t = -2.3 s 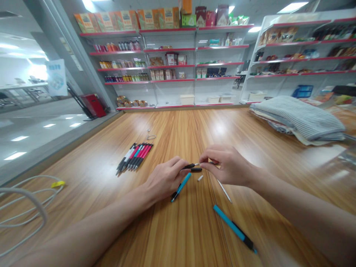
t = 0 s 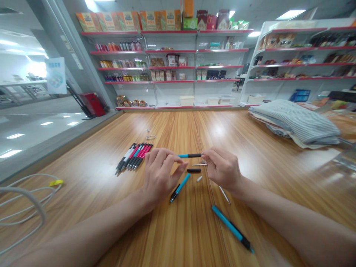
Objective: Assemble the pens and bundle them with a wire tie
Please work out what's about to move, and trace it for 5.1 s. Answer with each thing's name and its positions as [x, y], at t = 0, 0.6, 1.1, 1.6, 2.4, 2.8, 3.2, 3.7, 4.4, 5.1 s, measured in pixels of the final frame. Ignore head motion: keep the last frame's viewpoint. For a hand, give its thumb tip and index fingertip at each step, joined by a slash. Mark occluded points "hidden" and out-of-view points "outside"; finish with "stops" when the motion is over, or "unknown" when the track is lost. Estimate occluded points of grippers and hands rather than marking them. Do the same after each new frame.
teal pen with black grip: [185, 156] [171, 158] [162, 151] [159, 152] [164, 159] [165, 158] [166, 159] [166, 160] [170, 170] [169, 173]
teal pen with black clip: [232, 228] [232, 228] [228, 221] [212, 228] [212, 228] [209, 225] [209, 226] [203, 221] [190, 213] [189, 211]
left hand: [185, 166]/[180, 163] [167, 151]/[168, 144] [165, 152]/[161, 145] [164, 147]/[161, 141] [166, 149]/[163, 139] [168, 150]/[165, 139] [170, 151]/[167, 141] [170, 151]/[167, 140] [174, 154]/[173, 149] [176, 155]/[175, 151]
right hand: [207, 156]/[203, 159] [191, 175]/[199, 178] [211, 210]/[218, 204] [198, 208]/[206, 209] [197, 208]/[205, 208] [197, 206]/[205, 207] [197, 206]/[204, 207] [193, 199]/[203, 204] [188, 217]/[197, 223] [197, 246]/[198, 238]

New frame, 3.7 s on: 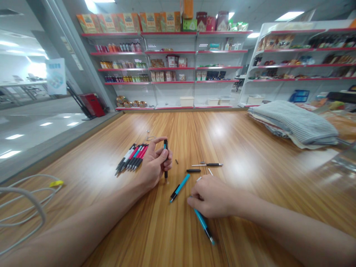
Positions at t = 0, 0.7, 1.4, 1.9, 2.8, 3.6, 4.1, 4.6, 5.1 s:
teal pen with black grip: [166, 160] [169, 171] [169, 174] [169, 174] [193, 158] [191, 157] [192, 163] [191, 166] [189, 168]
teal pen with black clip: [202, 222] [189, 214] [189, 212] [194, 208] stops
left hand: [170, 152]/[167, 141] [174, 155]/[173, 150] [175, 155]/[175, 152] [176, 155]/[175, 152] [181, 155]/[179, 150] [182, 157]/[178, 163] [185, 170]/[186, 170] [190, 171]/[191, 168] [191, 172]/[186, 177]
right hand: [193, 200]/[203, 205] [188, 218]/[197, 224] [196, 246]/[197, 239] [191, 204]/[208, 221] [202, 160]/[207, 177] [201, 158]/[203, 164] [199, 163]/[204, 174] [199, 164]/[202, 174] [197, 166]/[202, 174]

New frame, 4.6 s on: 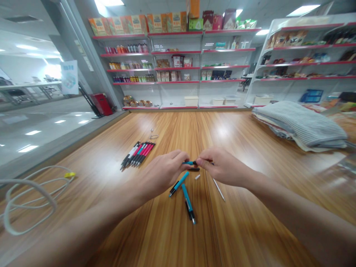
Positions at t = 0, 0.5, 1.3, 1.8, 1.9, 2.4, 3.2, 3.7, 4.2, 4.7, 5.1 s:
teal pen with black grip: [190, 163] [188, 165] [177, 172] [180, 171] [181, 171] [184, 171] [175, 159] [174, 162] [173, 161] hidden hidden
small white plastic pen part: [197, 177] [197, 177] [197, 177] [197, 178] [198, 182] [220, 194] stops
pen front section with white refill: hidden hidden [204, 166] [196, 170] [196, 171] [195, 163] [193, 163] [197, 156] [192, 158] [187, 157] [186, 162]
left hand: [188, 168]/[190, 166] [190, 169]/[185, 174] [182, 174]/[181, 179] [180, 179]/[180, 178] [179, 178]/[179, 179] [188, 175]/[192, 173] [186, 159]/[185, 162] [189, 161]/[187, 161] [188, 160]/[184, 157] [186, 157]/[186, 163] [184, 159]/[191, 171]
right hand: [197, 162]/[200, 171] [196, 164]/[200, 171] [209, 167]/[211, 172] [200, 178]/[198, 178] [200, 178]/[199, 179] [197, 170]/[202, 173] [199, 164]/[206, 171] [203, 157]/[210, 164] [201, 162]/[192, 161] [204, 160]/[188, 157] [204, 162]/[190, 161]

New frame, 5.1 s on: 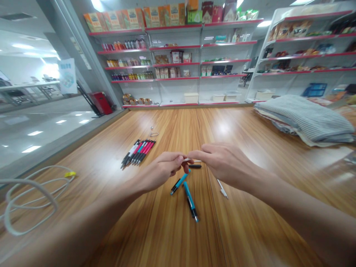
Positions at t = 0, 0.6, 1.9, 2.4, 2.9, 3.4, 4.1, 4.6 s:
teal pen with black grip: hidden hidden [187, 164] [187, 166] [186, 168] [186, 164] [131, 136] [128, 148]
left hand: [185, 156]/[192, 169] [196, 171]/[193, 181] [196, 167]/[196, 163] [196, 170]/[196, 165] [193, 171]/[192, 171] [185, 166]/[189, 168] [130, 138]/[135, 133] [131, 147]/[128, 148]
right hand: [205, 159]/[192, 159] [206, 169]/[183, 162] [203, 163]/[198, 161] [202, 164]/[206, 166] [200, 163]/[210, 171] [197, 163]/[207, 174] [207, 151]/[211, 160] [209, 151]/[213, 160]

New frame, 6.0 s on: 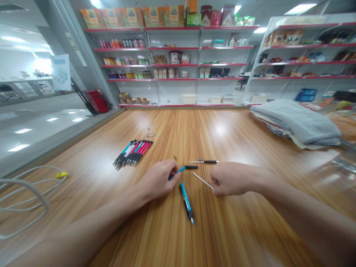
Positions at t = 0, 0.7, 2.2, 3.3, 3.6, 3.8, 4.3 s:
teal pen barrel: [177, 174] [182, 179] [171, 169] [178, 171] stops
white ink refill: [205, 182] [191, 178] hidden hidden hidden hidden hidden
left hand: [180, 174]/[177, 175] [187, 182]/[191, 180] [182, 170]/[177, 166] [184, 174]/[186, 170] [184, 176]/[186, 173] [182, 175]/[186, 174] [183, 174]/[183, 173]
right hand: [221, 191]/[228, 191] [195, 179]/[198, 186] [193, 171]/[186, 172] [193, 172]/[187, 168] [195, 176]/[183, 162] [194, 177]/[184, 164] [194, 169]/[195, 173]

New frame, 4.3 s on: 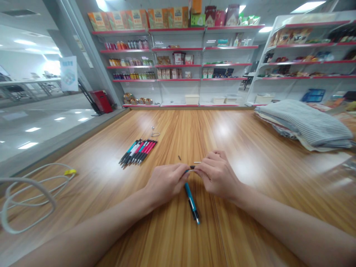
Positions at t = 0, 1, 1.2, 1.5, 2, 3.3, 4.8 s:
white ink refill: hidden [182, 162] [182, 161] [181, 159] [184, 163] [189, 168] [189, 167]
black pen grip section: [193, 168] [195, 168] [195, 169] [196, 163] [197, 162] [199, 170] [204, 167]
small dark pen spring: [180, 157] [180, 157] [180, 157] [180, 157] [180, 157] hidden [192, 166]
left hand: [187, 174]/[188, 173] [177, 164]/[176, 170] [177, 164]/[175, 170] [175, 162]/[175, 168] [177, 166]/[176, 171] [184, 169]/[187, 167] [183, 171]/[186, 170]
right hand: [198, 169]/[200, 173] [199, 167]/[198, 165] [196, 170]/[195, 169] [200, 166]/[193, 163] [201, 164]/[194, 162] [192, 174]/[192, 166] [194, 177]/[198, 162]

